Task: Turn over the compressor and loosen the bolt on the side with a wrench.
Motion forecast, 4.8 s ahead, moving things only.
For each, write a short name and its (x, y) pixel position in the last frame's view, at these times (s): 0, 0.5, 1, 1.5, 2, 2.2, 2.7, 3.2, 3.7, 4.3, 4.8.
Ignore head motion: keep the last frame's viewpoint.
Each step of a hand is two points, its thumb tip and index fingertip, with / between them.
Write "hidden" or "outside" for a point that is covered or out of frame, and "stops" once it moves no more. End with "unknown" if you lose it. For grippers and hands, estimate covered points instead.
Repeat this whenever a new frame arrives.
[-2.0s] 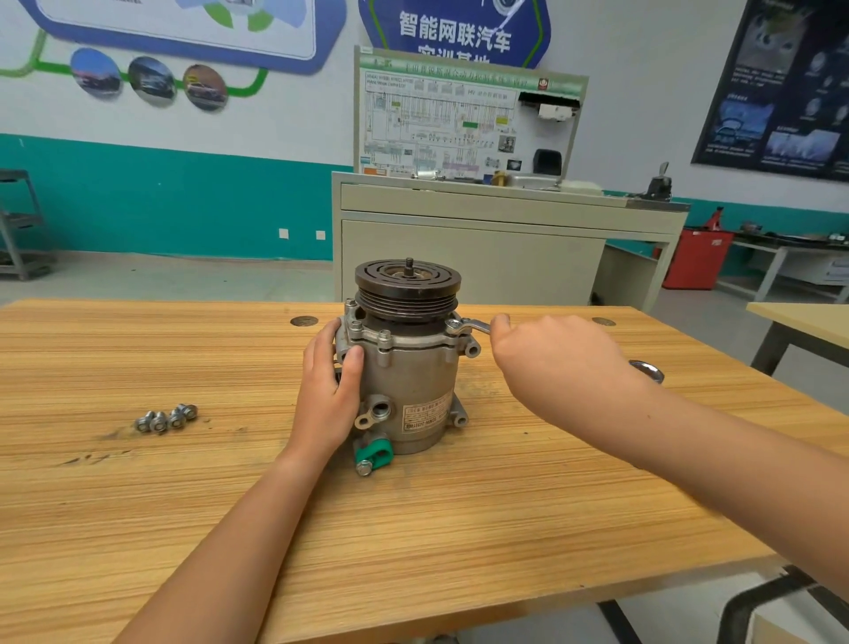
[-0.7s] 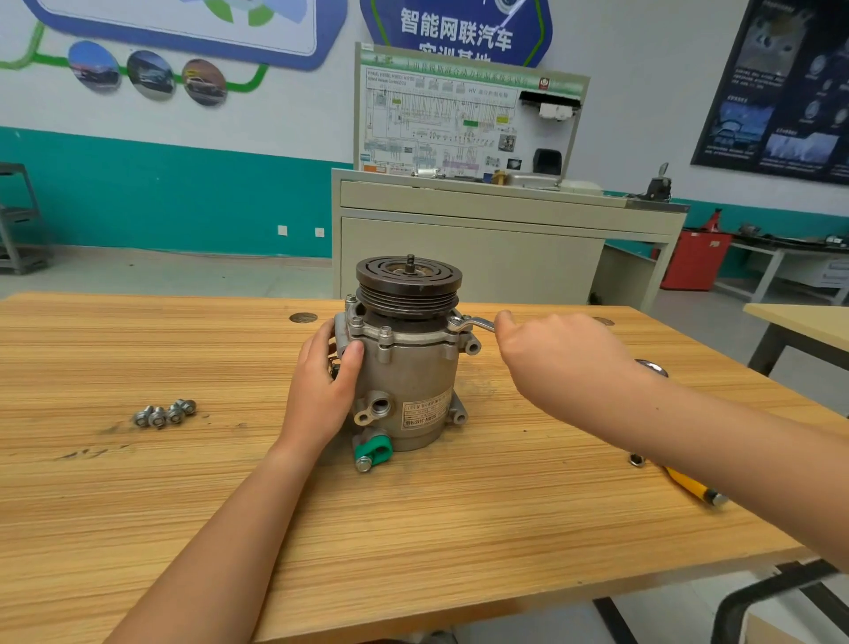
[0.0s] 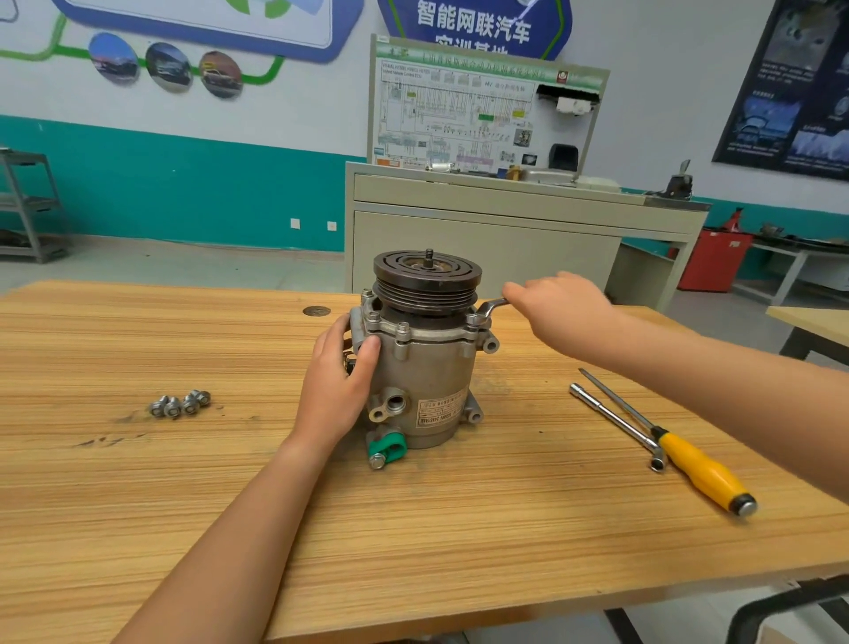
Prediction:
silver offset ring wrench: (496, 304) (528, 306) (520, 312) (507, 318) (558, 243) (517, 320) (509, 316) (506, 304) (543, 254) (503, 321) (510, 320)
right hand: (534, 295)/(509, 289) (562, 324)/(530, 286) (564, 325)/(527, 303) (562, 327)/(511, 284) (549, 277)/(540, 246) (551, 336)/(519, 301) (567, 321)/(523, 301) (550, 295)/(528, 289) (546, 291)/(532, 260) (574, 338)/(508, 285) (544, 328)/(502, 284)

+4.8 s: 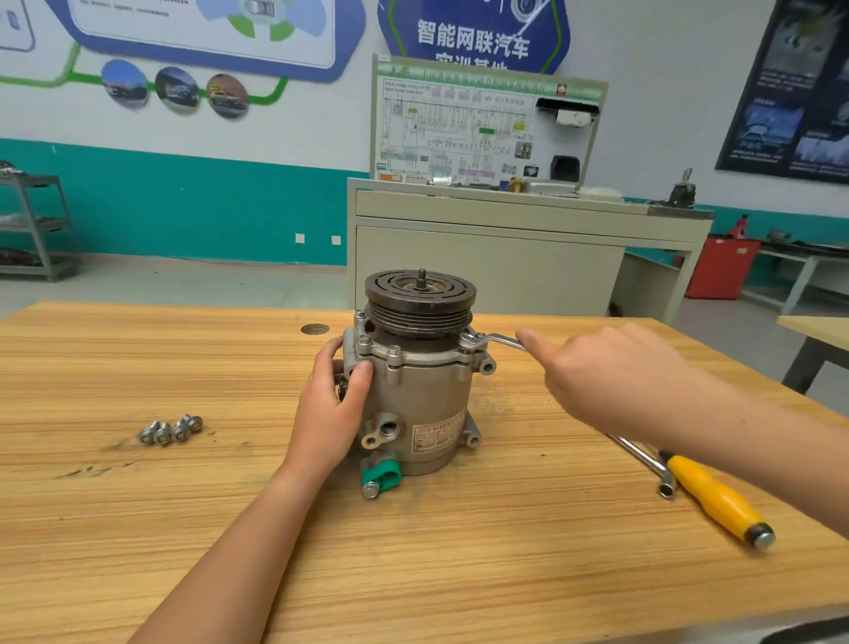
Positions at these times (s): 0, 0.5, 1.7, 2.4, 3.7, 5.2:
silver offset ring wrench: (505, 341) (490, 313) (483, 318) (490, 343) (492, 342) (494, 336)
right hand: (540, 349)/(496, 304) (511, 299)/(495, 285) (510, 307)/(487, 301) (545, 370)/(503, 303) (540, 356)/(510, 332) (537, 342)/(523, 339)

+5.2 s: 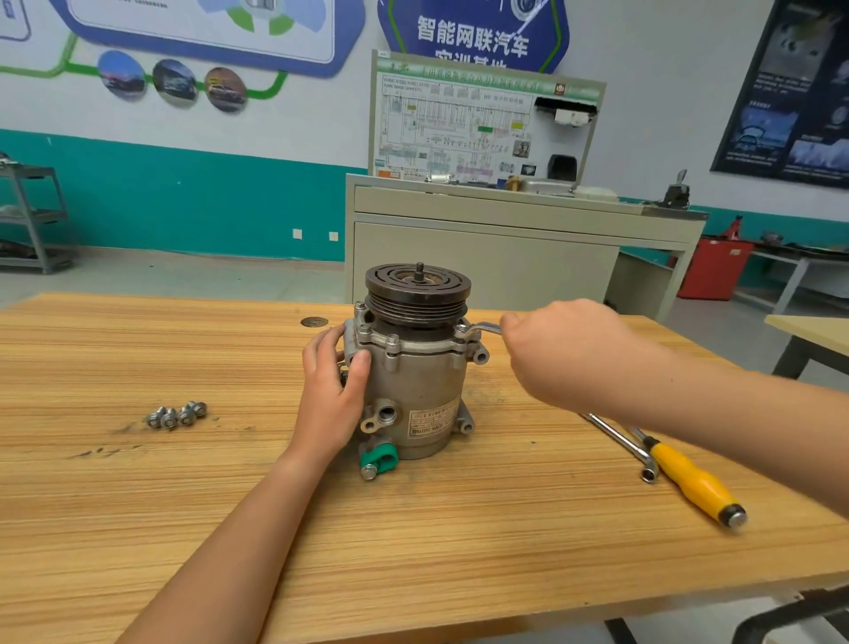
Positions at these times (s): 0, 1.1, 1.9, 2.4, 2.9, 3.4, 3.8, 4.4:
silver offset ring wrench: (488, 327) (491, 331) (477, 309) (508, 334) (487, 325) (475, 311) (504, 329) (489, 327)
right hand: (528, 332)/(515, 330) (539, 349)/(494, 298) (499, 300)/(474, 289) (543, 342)/(503, 298) (522, 327)/(478, 282) (506, 319)/(492, 309) (524, 336)/(497, 300) (534, 329)/(507, 316)

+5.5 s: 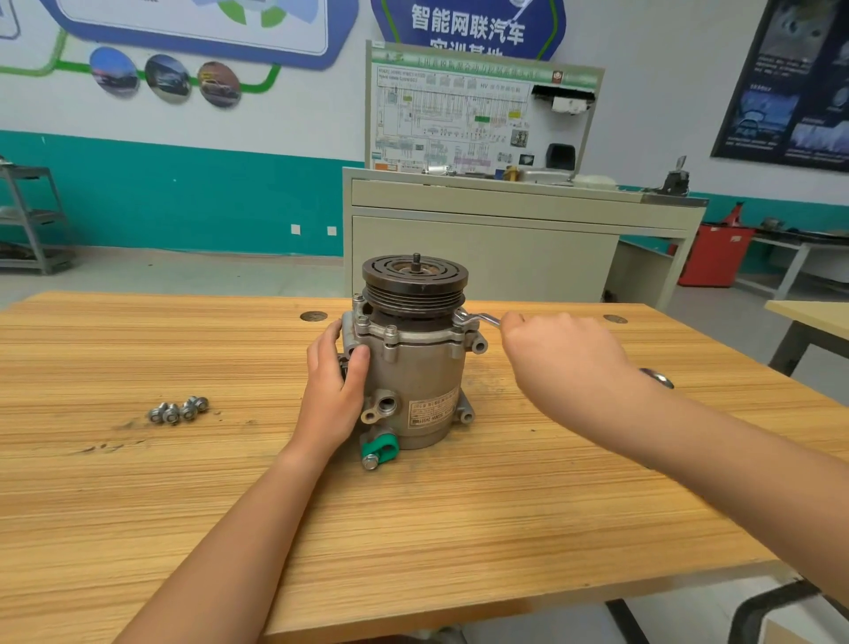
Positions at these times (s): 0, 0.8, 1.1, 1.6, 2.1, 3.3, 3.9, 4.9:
silver offset ring wrench: (488, 320) (476, 291) (510, 298) (489, 317) (488, 316) (494, 320) (489, 311) (489, 319)
right hand: (541, 336)/(514, 317) (488, 286)/(484, 280) (534, 317)/(520, 303) (535, 335)/(514, 325) (543, 331)/(519, 324) (532, 337)/(498, 297) (525, 305)/(500, 294) (540, 339)/(498, 294)

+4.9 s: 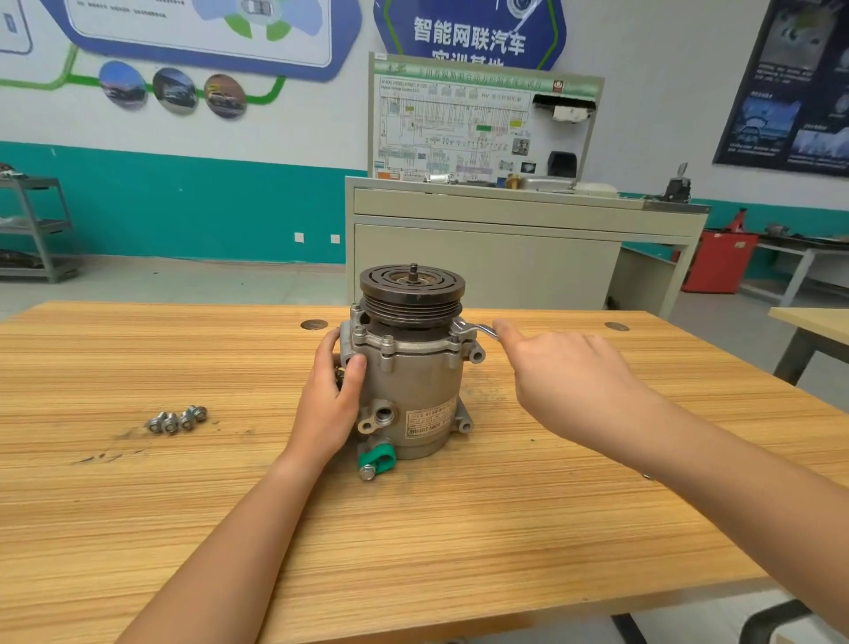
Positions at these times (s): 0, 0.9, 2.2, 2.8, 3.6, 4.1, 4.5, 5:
silver offset ring wrench: (486, 329) (487, 319) (478, 328) (470, 310) (478, 325) (479, 311) (494, 285) (480, 326)
right hand: (537, 349)/(495, 304) (543, 311)/(494, 294) (527, 347)/(478, 293) (500, 300)/(477, 289) (522, 330)/(500, 324) (522, 284)/(475, 278) (514, 309)/(492, 275) (533, 340)/(494, 305)

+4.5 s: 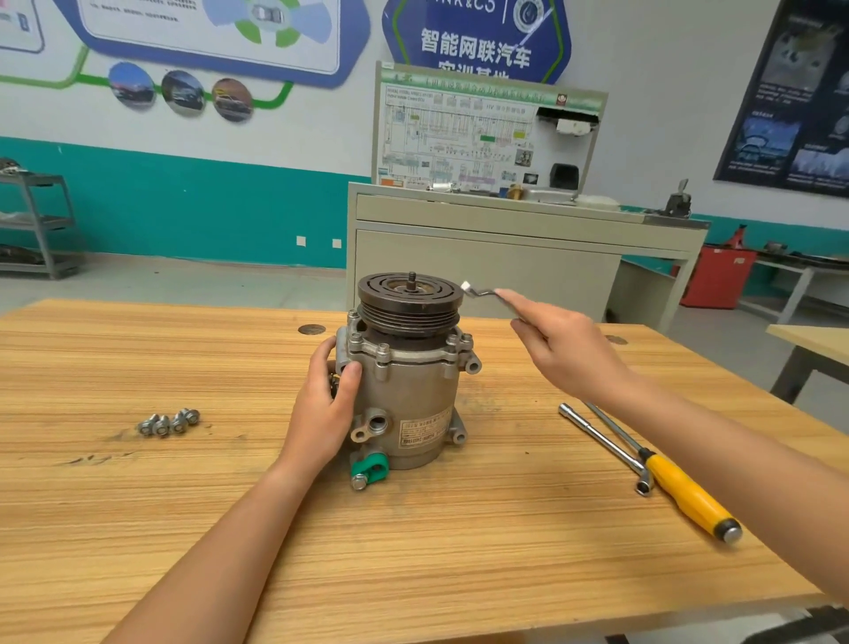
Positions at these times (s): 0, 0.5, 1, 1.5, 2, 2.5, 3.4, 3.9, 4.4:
silver offset ring wrench: (494, 295) (478, 335) (478, 320) (495, 317) (471, 334) (470, 334) (473, 323) (510, 309) (469, 333)
right hand: (512, 319)/(491, 285) (531, 351)/(492, 314) (511, 306)/(490, 303) (512, 353)/(495, 298) (532, 343)/(468, 293) (528, 340)/(462, 296) (510, 319)/(485, 311) (538, 328)/(515, 296) (515, 351)/(489, 320)

